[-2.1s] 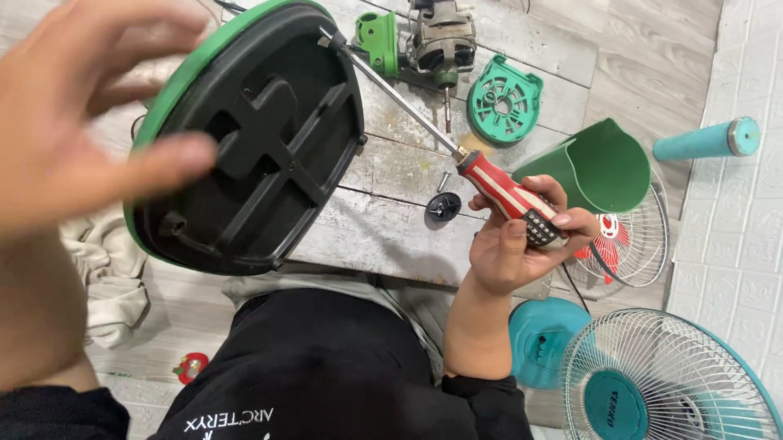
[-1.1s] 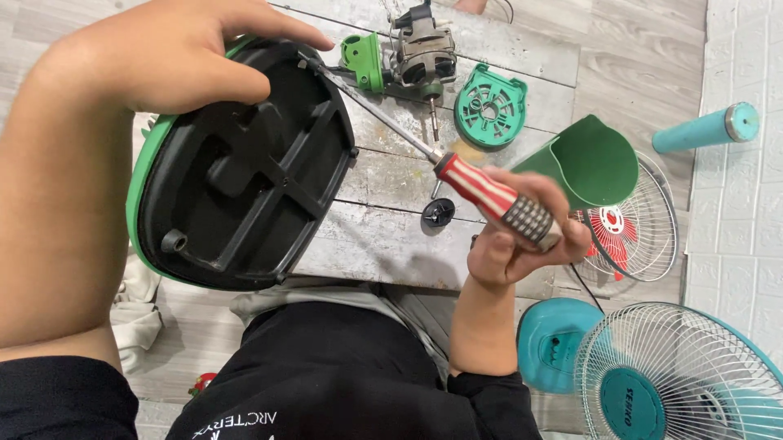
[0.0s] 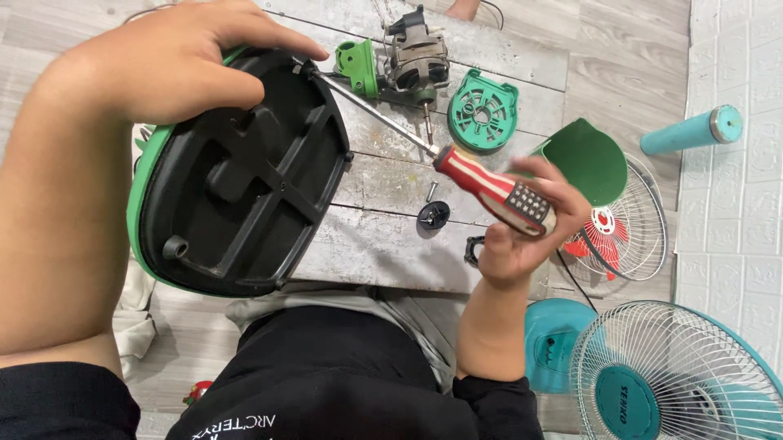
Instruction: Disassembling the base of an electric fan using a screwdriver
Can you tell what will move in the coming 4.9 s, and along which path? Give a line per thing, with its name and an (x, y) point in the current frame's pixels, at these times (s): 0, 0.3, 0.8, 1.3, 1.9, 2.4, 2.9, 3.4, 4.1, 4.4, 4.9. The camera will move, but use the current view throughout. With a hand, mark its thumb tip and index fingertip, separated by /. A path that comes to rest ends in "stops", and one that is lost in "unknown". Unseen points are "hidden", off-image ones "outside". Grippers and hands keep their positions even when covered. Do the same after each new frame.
right hand: (493, 226)/(543, 192) (495, 229)/(527, 185) (503, 239)/(537, 198) (503, 223)/(543, 185) (510, 221)/(552, 183) (529, 214)/(550, 173) (518, 207)/(556, 170) (498, 197)/(541, 168) (503, 228)/(538, 187) (502, 237)/(536, 204) (519, 208)/(562, 183)

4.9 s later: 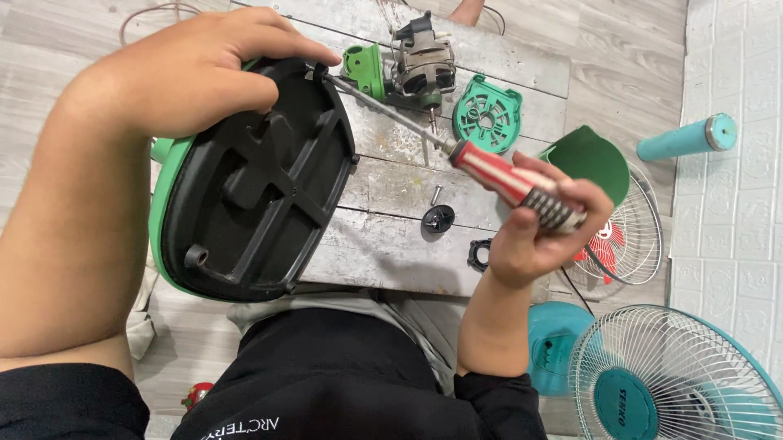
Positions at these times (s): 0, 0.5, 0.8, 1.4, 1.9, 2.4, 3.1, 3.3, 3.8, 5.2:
green fan base with black underside: (253, 178) (259, 187) stops
screwdriver with American flag handle: (466, 156) (469, 169) (475, 160) (470, 172) (470, 172) (481, 167) (475, 171) (482, 158) (480, 169) (479, 162)
left hand: (256, 100)/(327, 62) (270, 106)/(331, 69) (276, 106)/(331, 63) (275, 108)/(329, 63) (275, 107)/(328, 64) (276, 110)/(331, 65) (277, 107)/(329, 60) (281, 107)/(329, 61) (281, 108)/(332, 66) (271, 110)/(327, 60)
right hand: (525, 212)/(565, 190) (528, 242)/(576, 216) (559, 218)/(584, 191) (541, 251)/(576, 210) (520, 234)/(579, 216) (537, 221)/(608, 213) (518, 241)/(585, 224) (539, 217)/(592, 188) (522, 231)/(586, 213) (543, 218)/(589, 189)

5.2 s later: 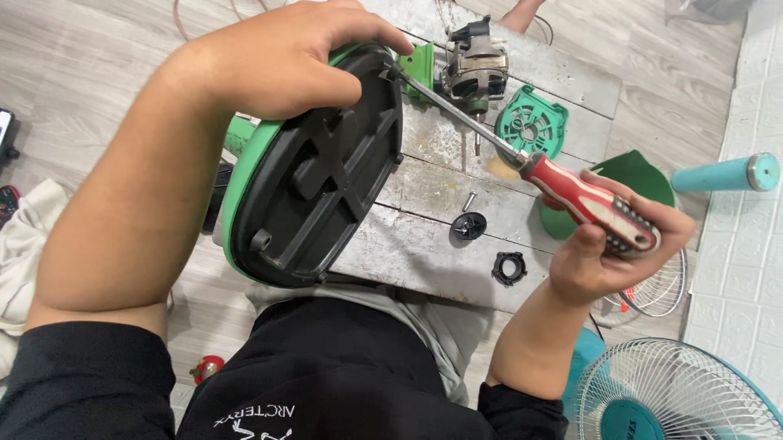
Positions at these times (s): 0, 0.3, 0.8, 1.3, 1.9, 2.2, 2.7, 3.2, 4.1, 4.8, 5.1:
screwdriver with American flag handle: (532, 167) (521, 171) (522, 171) (523, 173) (524, 161) (516, 172) (521, 156) (522, 164) (531, 154) (529, 169) (538, 160)
left hand: (339, 91)/(397, 48) (342, 93)/(395, 50) (344, 87)/(400, 55) (343, 92)/(402, 55) (344, 98)/(408, 63) (344, 95)/(399, 43) (345, 98)/(400, 61) (345, 100)/(408, 57) (344, 94)/(405, 52) (345, 103)/(412, 53) (347, 103)/(407, 62)
right hand: (593, 231)/(643, 208) (572, 228)/(620, 206) (591, 220)/(607, 210) (564, 205)/(612, 196) (567, 206)/(593, 183) (551, 188)/(567, 184) (557, 192)/(574, 165) (545, 205)/(563, 169) (573, 208)/(605, 172) (568, 214)/(575, 185) (556, 187)/(595, 167)

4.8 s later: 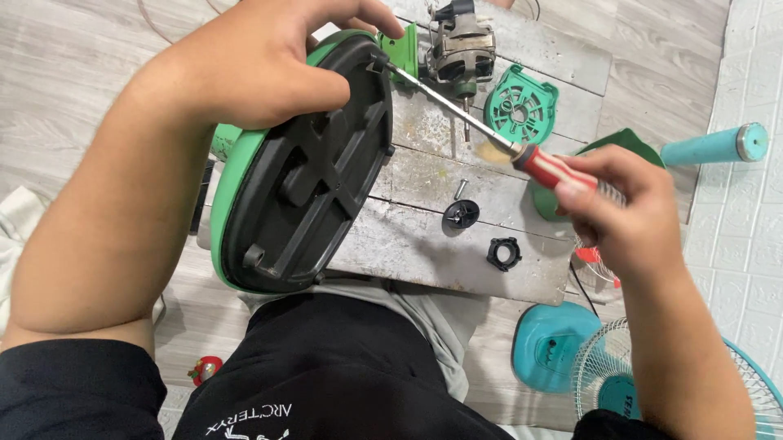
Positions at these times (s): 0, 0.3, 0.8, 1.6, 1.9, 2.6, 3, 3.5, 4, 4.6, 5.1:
screwdriver with American flag handle: (519, 153) (529, 143) (521, 154) (523, 140) (507, 162) (535, 149) (540, 148) (523, 171) (509, 160) (530, 139) (527, 161)
left hand: (320, 94)/(390, 34) (321, 93)/(385, 44) (325, 95)/(390, 44) (318, 94)/(379, 37) (319, 101)/(369, 45) (320, 96)/(357, 64) (323, 102)/(321, 97) (330, 105)/(362, 56) (322, 89)/(359, 62) (316, 107)/(390, 46) (328, 108)/(400, 51)
right hand: (560, 198)/(567, 167) (547, 171)/(587, 149) (571, 182)/(571, 154) (576, 192)/(596, 155) (535, 184)/(552, 174) (570, 184)/(614, 171) (595, 194)/(600, 154) (565, 196)/(563, 180) (524, 198)/(548, 157) (548, 161)/(568, 137) (548, 197)/(560, 161)

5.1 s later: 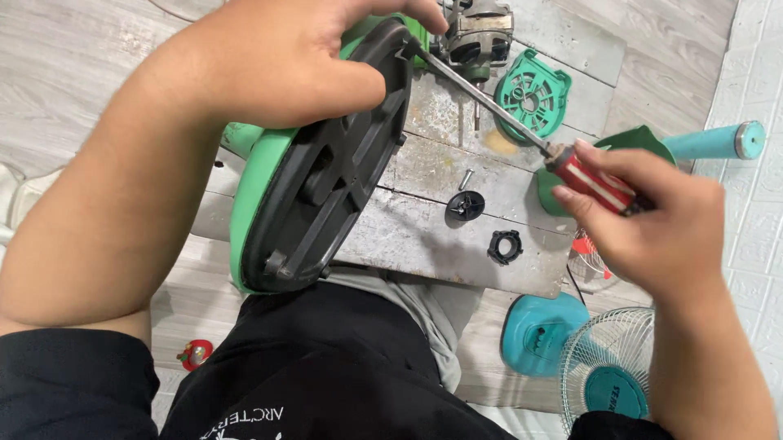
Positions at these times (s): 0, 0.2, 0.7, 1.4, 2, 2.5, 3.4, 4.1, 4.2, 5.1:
green fan base with black underside: (319, 163) (319, 163) (316, 158) (318, 159) (315, 154) (320, 159) (324, 171) (327, 171) (329, 167) (336, 164)
screwdriver with American flag handle: (549, 152) (549, 144) (539, 150) (525, 147) (534, 151) (559, 127) (582, 132) (561, 134) (563, 139) (550, 158)
left hand: (353, 86)/(434, 25) (358, 93)/(422, 36) (344, 82)/(410, 25) (329, 86)/(390, 38) (319, 74)/(367, 42) (335, 79)/(402, 26) (361, 85)/(414, 37) (351, 87)/(411, 37) (347, 87)/(414, 36) (349, 89)/(420, 30)
right hand: (568, 191)/(586, 153) (590, 190)/(593, 145) (582, 193)/(637, 194) (561, 174)/(599, 175) (554, 193)/(599, 186) (598, 164)/(679, 128) (649, 195)/(714, 160) (627, 190)/(678, 156) (603, 203)/(713, 171) (617, 226)/(654, 184)

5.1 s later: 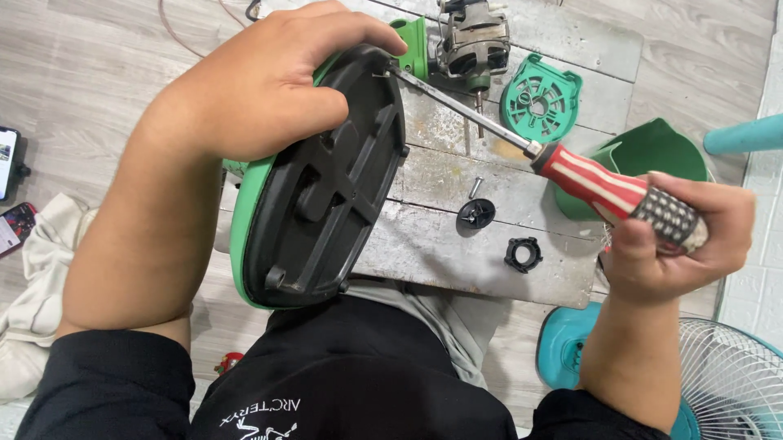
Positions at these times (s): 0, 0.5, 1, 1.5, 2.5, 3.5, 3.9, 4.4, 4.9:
screwdriver with American flag handle: (551, 160) (559, 147) (555, 157) (558, 141) (557, 159) (561, 146) (562, 144) (553, 148) (568, 143)
right hand: (626, 229)/(671, 181) (627, 228)/(688, 177) (617, 226)/(695, 199) (643, 220)/(693, 171) (627, 247)/(713, 178) (618, 207)/(725, 180) (642, 216)/(728, 172) (638, 205)/(684, 166) (663, 198)/(695, 152)

